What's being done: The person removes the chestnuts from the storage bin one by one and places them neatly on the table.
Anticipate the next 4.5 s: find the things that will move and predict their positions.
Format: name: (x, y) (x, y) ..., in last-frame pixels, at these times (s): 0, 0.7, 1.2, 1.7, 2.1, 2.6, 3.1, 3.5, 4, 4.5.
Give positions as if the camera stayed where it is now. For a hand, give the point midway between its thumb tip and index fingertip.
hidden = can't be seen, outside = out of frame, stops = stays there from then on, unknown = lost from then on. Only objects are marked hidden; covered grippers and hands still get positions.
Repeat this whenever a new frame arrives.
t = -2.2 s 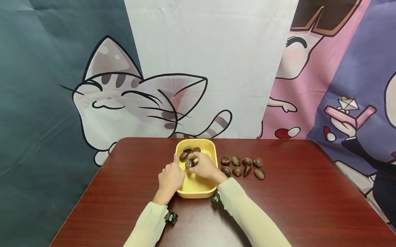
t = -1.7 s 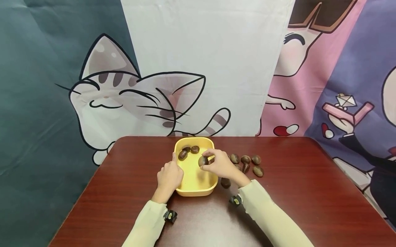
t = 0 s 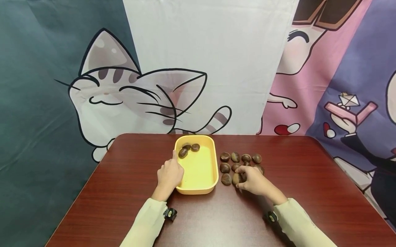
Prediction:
right hand: (237, 181) (228, 170) (202, 156) (190, 154) (182, 149) (181, 144) (182, 148) (181, 154) (181, 155) (180, 161)

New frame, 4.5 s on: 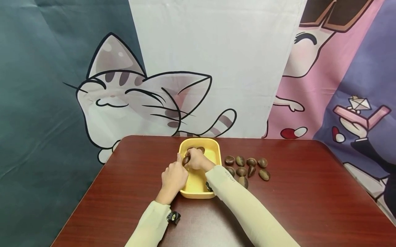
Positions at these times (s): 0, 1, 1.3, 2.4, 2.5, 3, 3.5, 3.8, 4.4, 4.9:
brown chestnut: (187, 158) (192, 149) (203, 152) (247, 168) (250, 170) (258, 180) (258, 186) stops
right hand: (184, 164) (190, 152) (200, 153) (245, 171) (248, 173) (256, 184) (257, 189) (257, 189) (255, 188) (253, 175)

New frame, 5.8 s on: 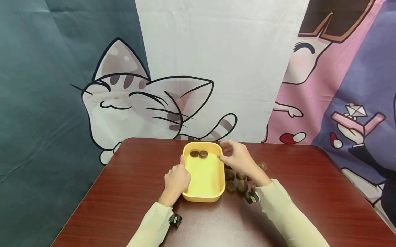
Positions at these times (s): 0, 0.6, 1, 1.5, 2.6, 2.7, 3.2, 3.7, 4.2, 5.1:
brown chestnut: (204, 154) (204, 154) (204, 154) (204, 154) (203, 153) (203, 153) (200, 157) (197, 160) (197, 162) (197, 156)
right hand: (219, 151) (201, 138) (199, 138) (197, 141) (201, 151) (201, 152) (198, 159) (196, 161) (195, 165) (195, 159)

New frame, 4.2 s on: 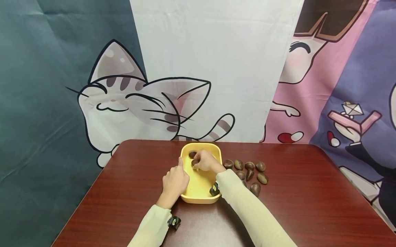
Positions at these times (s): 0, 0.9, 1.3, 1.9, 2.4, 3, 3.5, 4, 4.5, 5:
brown chestnut: (195, 163) (195, 157) (196, 156) (219, 160) (248, 170) (264, 185) (269, 192) stops
right hand: (193, 166) (193, 160) (194, 156) (217, 161) (247, 172) (265, 187) (269, 195) (267, 190) (248, 165) (212, 147)

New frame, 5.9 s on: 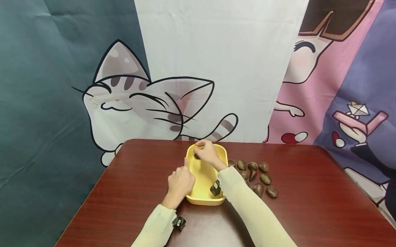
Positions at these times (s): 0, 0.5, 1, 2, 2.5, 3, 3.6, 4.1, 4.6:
brown chestnut: (197, 156) (197, 156) (195, 158) (193, 159) (211, 149) (247, 151) (273, 161) (277, 167) (276, 167)
right hand: (194, 148) (196, 154) (193, 159) (191, 163) (209, 151) (244, 153) (272, 163) (278, 168) (277, 170)

